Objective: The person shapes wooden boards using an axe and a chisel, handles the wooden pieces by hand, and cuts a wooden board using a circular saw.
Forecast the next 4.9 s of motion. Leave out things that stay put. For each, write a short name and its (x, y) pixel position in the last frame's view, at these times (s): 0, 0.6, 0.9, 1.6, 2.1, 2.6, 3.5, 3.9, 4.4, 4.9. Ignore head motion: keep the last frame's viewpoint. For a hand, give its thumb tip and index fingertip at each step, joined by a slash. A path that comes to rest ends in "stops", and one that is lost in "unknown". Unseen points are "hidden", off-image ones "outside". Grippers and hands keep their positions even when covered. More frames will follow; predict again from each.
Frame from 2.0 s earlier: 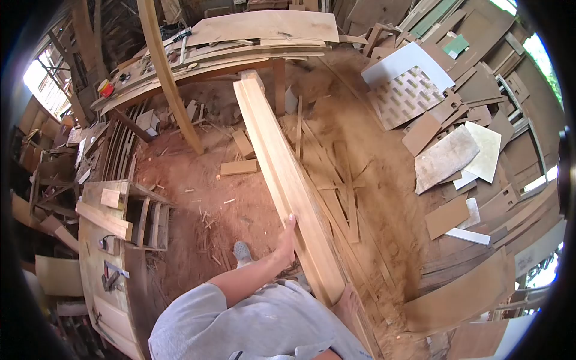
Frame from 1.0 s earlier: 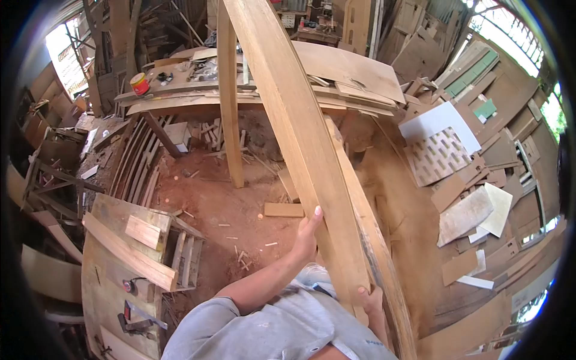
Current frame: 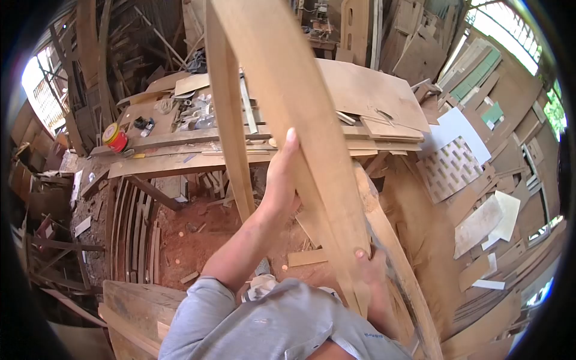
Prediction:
long rebated wooden beam: (311, 130) (275, 74) (284, 76) (284, 80) (261, 48) (264, 51) (250, 158) stops
left hand: (290, 130)/(311, 127) (218, 34)/(246, 41) (239, 48)/(254, 57) (249, 82)/(255, 86) (233, 107)/(216, 87) (228, 173)/(225, 166) (267, 281)/(259, 278) outside outside outside
right hand: (358, 246)/(362, 245) (275, 164)/(279, 161) (270, 155)/(271, 151) (264, 163)/(271, 159) (265, 104)/(263, 107) (263, 94)/(264, 101) (293, 267)/(293, 268) (291, 311)/(289, 308) outside/(288, 357) outside

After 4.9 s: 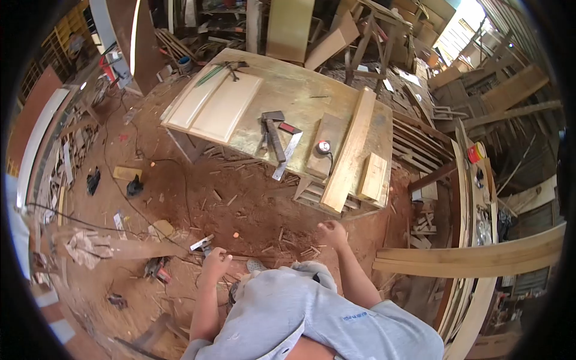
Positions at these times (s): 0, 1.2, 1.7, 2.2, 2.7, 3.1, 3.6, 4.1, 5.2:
shorter pale wooden beam: (352, 148) (364, 150) (326, 236) (298, 356) outside outside outside outside outside
left hand: (231, 257)/(224, 252) (328, 179)/(326, 181) (341, 181)/(349, 204) (346, 340)/(335, 342) outside outside outside outside (157, 359)/outside
right hand: (319, 224)/(325, 224) (348, 219)/(361, 224) (307, 316)/(321, 320) outside outside outside outside outside (156, 279)/(156, 276)

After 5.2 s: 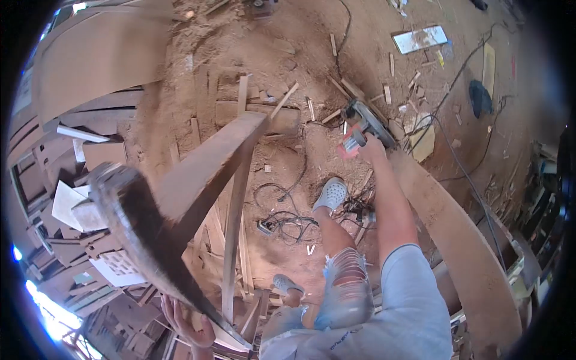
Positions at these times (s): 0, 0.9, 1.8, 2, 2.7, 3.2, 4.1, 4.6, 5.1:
red and grey circular saw: (364, 129) (327, 302) outside outside outside outside outside outside outside
saw edge guide with wooden fence: hidden hidden outside outside outside (115, 352) (174, 342) outside outside
left hand: (203, 318)/(174, 301) (199, 352)/(174, 348) outside outside outside/(128, 357) outside outside outside outside
right hand: (360, 147)/(363, 137) (326, 334)/(335, 327) outside unknown

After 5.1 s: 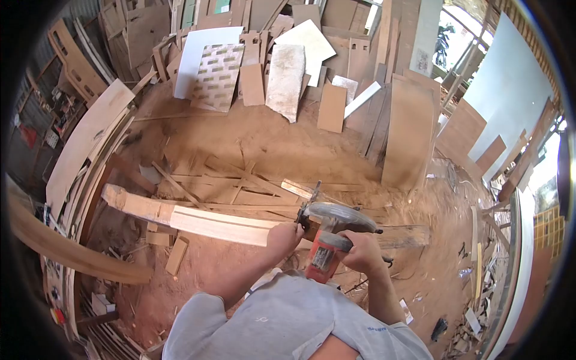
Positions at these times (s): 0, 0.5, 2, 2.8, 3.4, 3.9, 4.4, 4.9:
red and grey circular saw: (331, 236) (364, 235) (304, 264) (258, 344) (289, 280) (315, 204) (285, 197) (277, 197)
saw edge guide with wooden fence: (301, 191) (330, 191) outside outside hidden hidden hidden hidden
left hand: (302, 227)/(295, 235) (328, 224)/(320, 223) outside outside (271, 307)/(263, 290) (325, 238)/(295, 222) (297, 229)/(270, 210) (286, 232)/(261, 209)
right hand: (337, 250)/(337, 239) (372, 254)/(367, 240) (313, 264)/(308, 253) (259, 344)/(256, 336) (288, 288)/(291, 276) (312, 217)/(310, 209) (278, 208)/(278, 202) (270, 207)/(271, 202)

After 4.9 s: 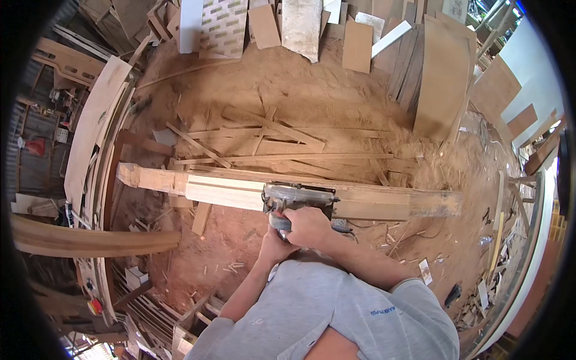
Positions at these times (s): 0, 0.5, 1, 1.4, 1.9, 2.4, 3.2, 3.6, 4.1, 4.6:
red and grey circular saw: (295, 209) (297, 214) (295, 212) (297, 210) (299, 212) (299, 210) (299, 212) (300, 213) (299, 211) (309, 214)
left hand: (303, 244)/(279, 214) (299, 244)/(278, 224) (300, 243)/(281, 223) (302, 243)/(284, 219) (304, 245)/(287, 220) (303, 243)/(287, 220) (303, 242)/(286, 219) (303, 243)/(286, 220) (297, 241)/(288, 221) (298, 242)/(292, 227)
right hand: (287, 231)/(288, 221) (329, 197)/(337, 213) (329, 197)/(339, 209) (331, 199)/(338, 206) (333, 196)/(339, 213) (328, 218)/(330, 189) (339, 208)/(339, 196) (339, 205)/(340, 193) (338, 207)/(340, 203) (355, 209)/(353, 201)

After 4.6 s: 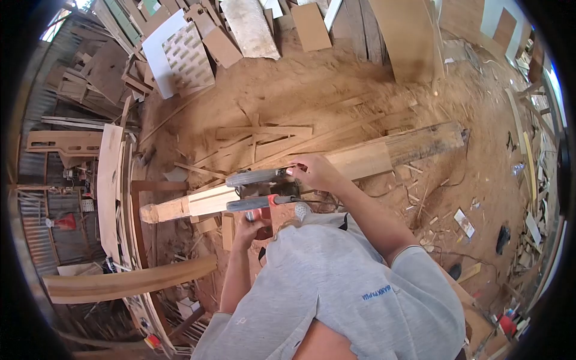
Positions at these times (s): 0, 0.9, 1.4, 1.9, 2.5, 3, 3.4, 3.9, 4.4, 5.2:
red and grey circular saw: (259, 192) (268, 191) (376, 210) (407, 196) (409, 200) (406, 196) (406, 194) (406, 192) (406, 189) (405, 186)
left hand: (267, 223)/(261, 211) (276, 226)/(265, 206) (321, 173)/(312, 158) (319, 173)/(312, 161) (314, 178)/(315, 165) (315, 178)/(315, 164) (315, 178)/(314, 164) (316, 176)/(314, 161) stops
right hand: (291, 172)/(293, 166) (255, 224)/(258, 211) (365, 216)/(364, 208) (388, 204)/(381, 201) (394, 202)/(385, 195) (390, 197)/(382, 192) (391, 194)/(383, 189) (390, 191)/(381, 188) (390, 188)/(382, 185) (390, 183)/(380, 181)

